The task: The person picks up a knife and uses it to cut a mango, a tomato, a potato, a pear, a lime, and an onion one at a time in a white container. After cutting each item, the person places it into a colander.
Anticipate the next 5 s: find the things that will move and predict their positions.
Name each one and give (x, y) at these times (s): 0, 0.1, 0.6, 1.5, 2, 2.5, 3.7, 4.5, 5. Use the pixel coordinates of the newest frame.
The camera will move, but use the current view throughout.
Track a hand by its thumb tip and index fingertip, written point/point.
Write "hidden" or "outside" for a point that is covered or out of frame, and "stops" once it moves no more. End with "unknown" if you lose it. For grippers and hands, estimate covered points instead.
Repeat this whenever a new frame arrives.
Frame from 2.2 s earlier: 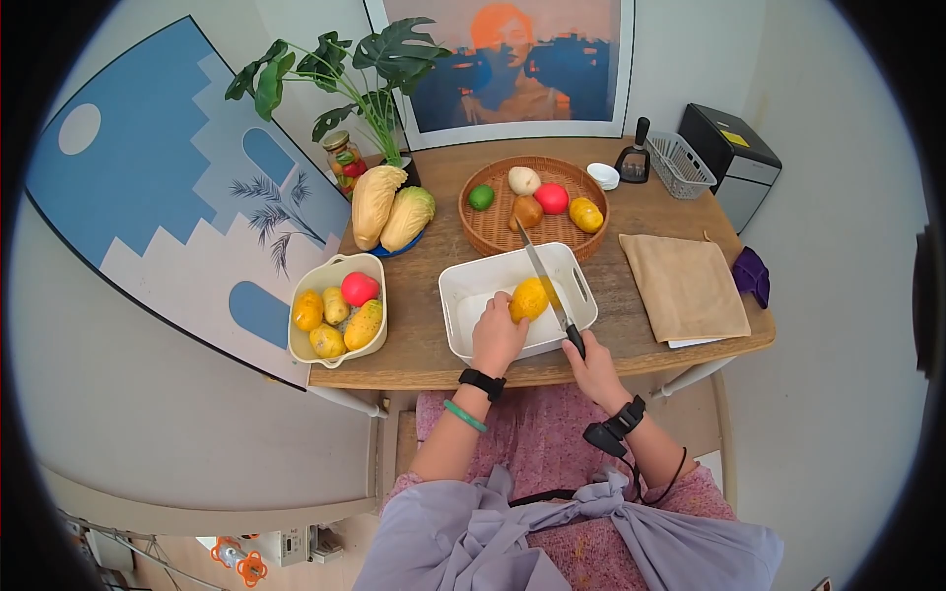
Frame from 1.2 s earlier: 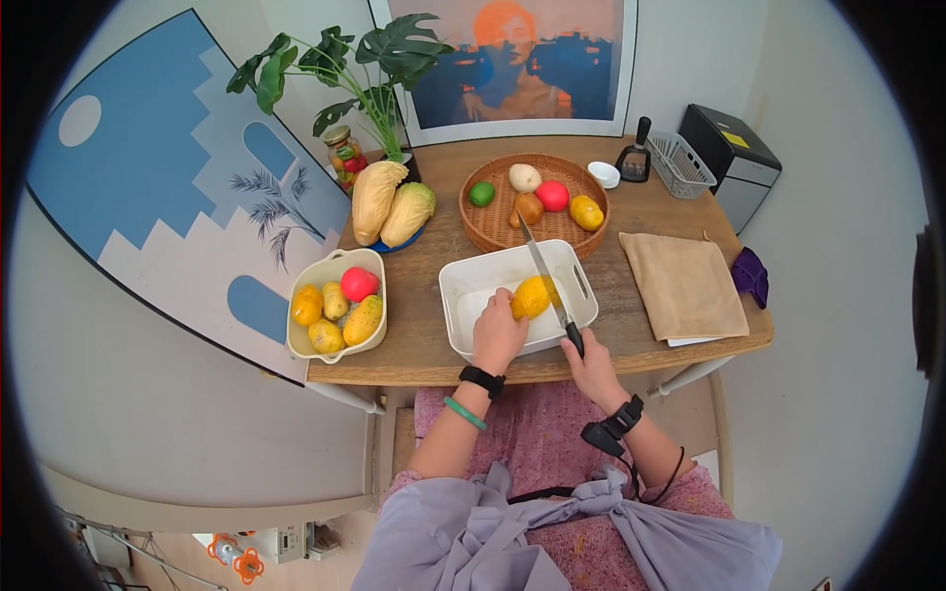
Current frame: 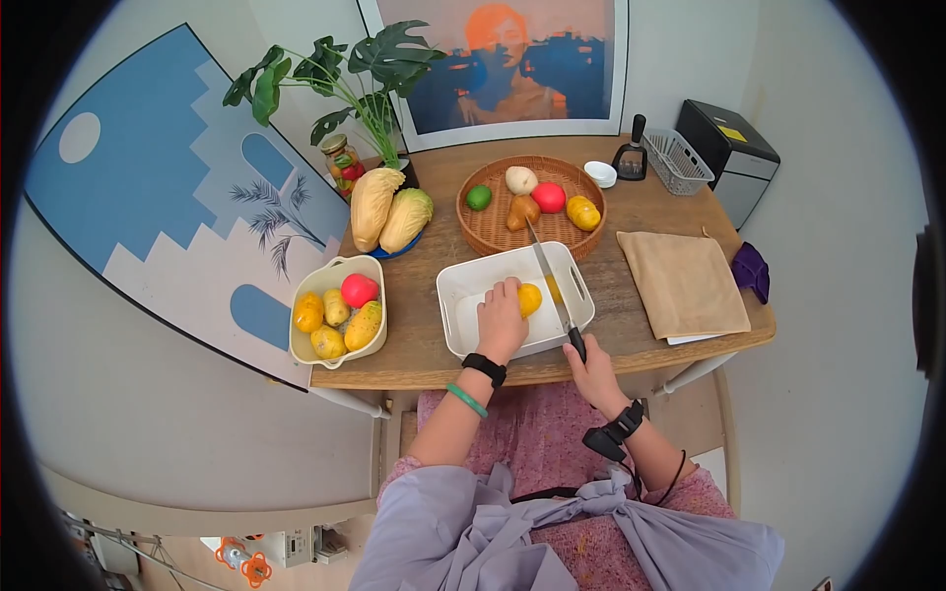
black-handled knife: (559, 297) (553, 298) (551, 296) (548, 293) (546, 292) (542, 294) hidden (535, 299) (535, 299)

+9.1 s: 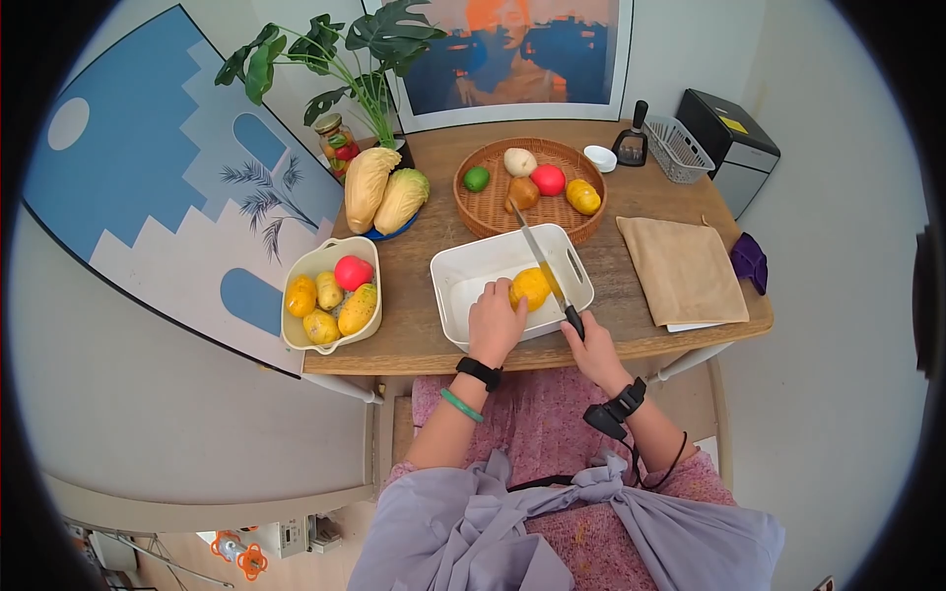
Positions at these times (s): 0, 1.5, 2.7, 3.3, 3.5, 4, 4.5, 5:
left hand: (523, 300)/(510, 287) (536, 307)/(522, 280) (546, 289)/(518, 255) (548, 301)/(533, 262) (519, 307)/(513, 267) (516, 307)/(507, 275) stops

